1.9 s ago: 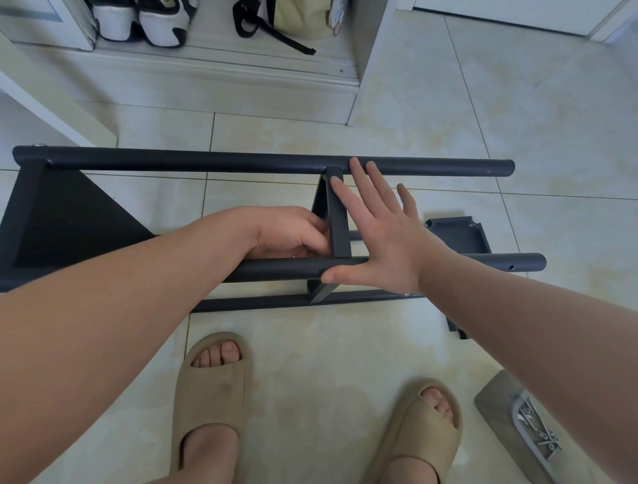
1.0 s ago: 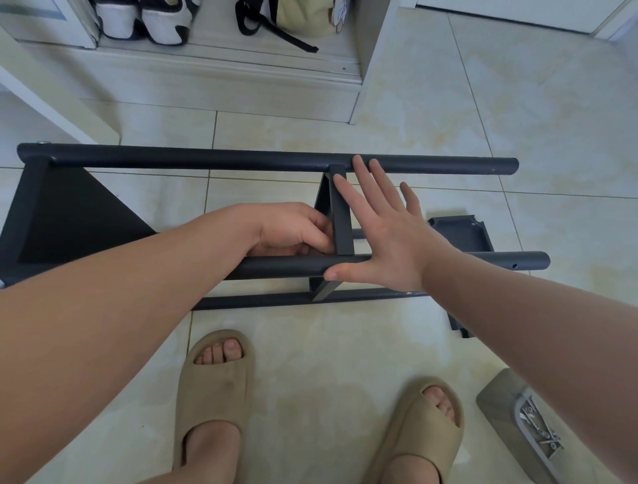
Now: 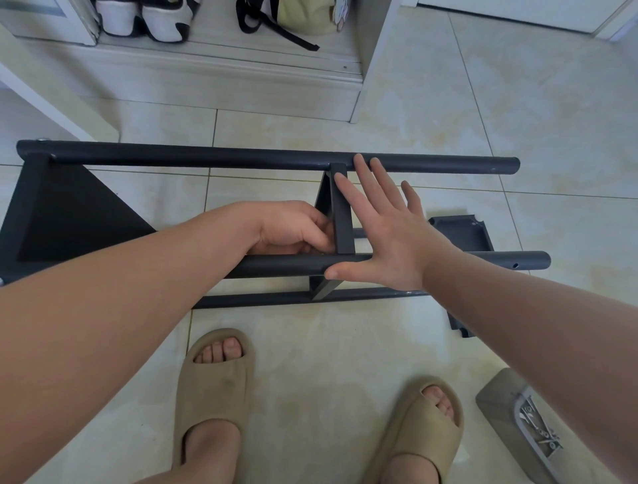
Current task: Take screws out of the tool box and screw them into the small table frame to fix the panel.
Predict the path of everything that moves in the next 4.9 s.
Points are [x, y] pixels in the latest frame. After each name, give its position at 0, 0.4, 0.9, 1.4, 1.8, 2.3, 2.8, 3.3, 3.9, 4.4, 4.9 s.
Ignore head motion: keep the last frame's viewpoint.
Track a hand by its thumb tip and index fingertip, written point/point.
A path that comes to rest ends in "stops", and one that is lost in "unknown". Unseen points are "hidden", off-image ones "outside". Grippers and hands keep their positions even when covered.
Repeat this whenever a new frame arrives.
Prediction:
black metal table frame: [338, 217] [338, 217] [338, 216] [339, 217] [338, 217] [338, 217] [338, 216] [338, 217] [339, 217] [339, 217] [337, 238]
left hand: [328, 255]/[339, 255] [330, 253]/[339, 259] [327, 254]/[340, 255] [328, 254]/[337, 258] [327, 254]/[338, 255] [328, 252]/[339, 255] [326, 254]/[338, 254] [326, 254]/[336, 257] [330, 253]/[335, 257] [330, 257]/[342, 254] [313, 279]/[287, 276]
right hand: [324, 270]/[338, 172] [325, 270]/[339, 171] [324, 270]/[338, 171] [324, 270]/[338, 172] [324, 270]/[338, 171] [324, 270]/[338, 172] [324, 271]/[338, 172] [324, 271]/[338, 171] [325, 270]/[339, 171] [326, 271]/[340, 174] [353, 264]/[382, 255]

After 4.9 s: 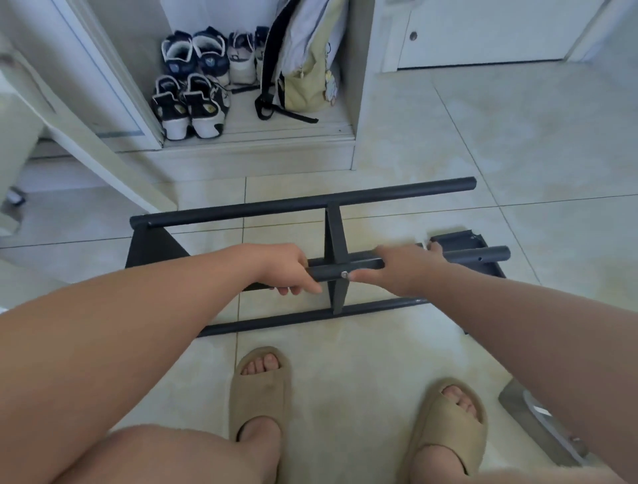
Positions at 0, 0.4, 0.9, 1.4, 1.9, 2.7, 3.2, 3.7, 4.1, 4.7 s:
black metal table frame: [336, 254] [339, 277] [337, 265] [333, 256] [330, 246] [329, 248] [327, 246] [326, 246] [333, 243] [352, 262]
left hand: [321, 285]/[304, 287] [300, 249]/[297, 249] [302, 202]/[301, 196] [296, 190]/[294, 190] [325, 242]/[317, 244] [340, 277]/[327, 291] [339, 277]/[324, 291] [333, 273]/[323, 285] [436, 283]/[426, 272] [520, 396]/[520, 395]
right hand: [348, 270]/[375, 265] [428, 252]/[415, 241] [411, 204]/[400, 191] [370, 187]/[370, 182] [355, 242]/[357, 227] [368, 312]/[370, 307] [370, 293]/[369, 290] [372, 298]/[373, 281] [496, 341]/[491, 299] [584, 433]/[571, 419]

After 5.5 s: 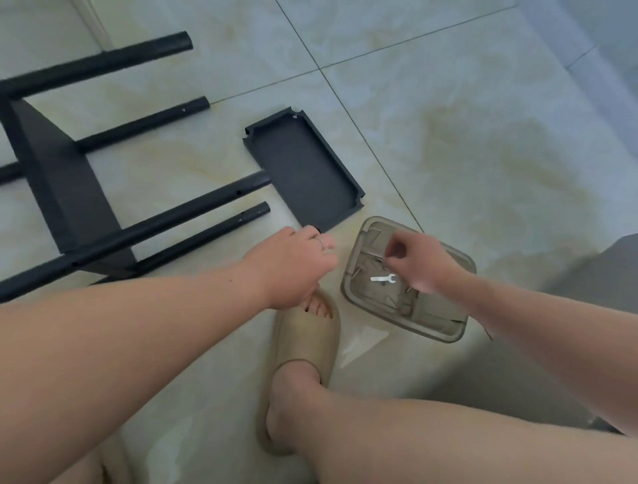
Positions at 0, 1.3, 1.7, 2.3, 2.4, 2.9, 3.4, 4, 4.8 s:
black metal table frame: [65, 190] [54, 181] [52, 179] [62, 178] [62, 178] [65, 178] [68, 177] [53, 179] [73, 193]
silver screw: hidden [55, 267] [71, 268] [68, 270] [70, 269] [70, 268] [68, 270] [75, 265] [75, 265]
left hand: [315, 275]/[323, 264] [43, 221]/[59, 253] [65, 226]/[63, 267] [68, 225]/[63, 259] [67, 224]/[64, 259] [68, 224]/[61, 259] [68, 225]/[63, 260] [53, 217]/[45, 229] [349, 274]/[339, 258]
right hand: [390, 261]/[390, 261] [72, 271]/[62, 271] [82, 280]/[80, 277] [76, 287]/[82, 285] [78, 287]/[84, 283] [76, 272]/[77, 275] [70, 267]/[78, 271] [60, 269]/[96, 242] [403, 265]/[404, 258]

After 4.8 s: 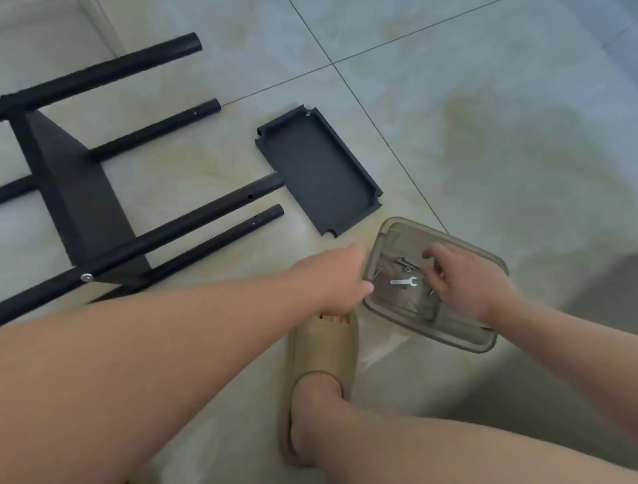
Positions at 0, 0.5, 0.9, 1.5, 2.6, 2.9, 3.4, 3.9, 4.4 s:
black metal table frame: [80, 198] [80, 198] [80, 198] [80, 198] [80, 198] [80, 198] [80, 198] [71, 187] [100, 213]
small silver nut: hidden hidden hidden hidden [339, 222] [264, 233] hidden hidden hidden
left hand: [369, 282]/[357, 263] [373, 287]/[366, 278] [375, 287]/[367, 277] [375, 288]/[364, 274] [317, 192]/[355, 228] [271, 227]/[294, 221] [10, 137]/[18, 128] [72, 248]/[85, 247] [103, 295]/[124, 292]
right hand: [427, 269]/[427, 261] [410, 272]/[411, 265] [406, 270]/[409, 265] [411, 275]/[407, 271] [351, 229]/[343, 219] [300, 202]/[289, 188] [113, 253]/[99, 177] [66, 283]/[48, 210] [98, 318]/[82, 235]

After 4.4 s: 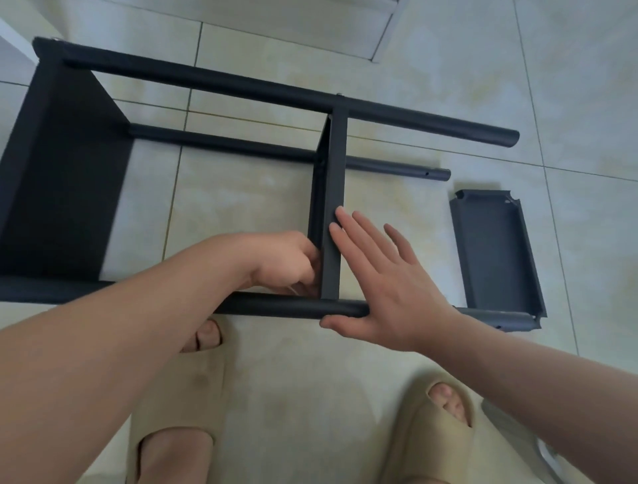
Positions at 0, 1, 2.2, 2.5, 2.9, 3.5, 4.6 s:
left hand: [306, 283]/[321, 290] [313, 284]/[317, 293] [319, 291]/[328, 298] stops

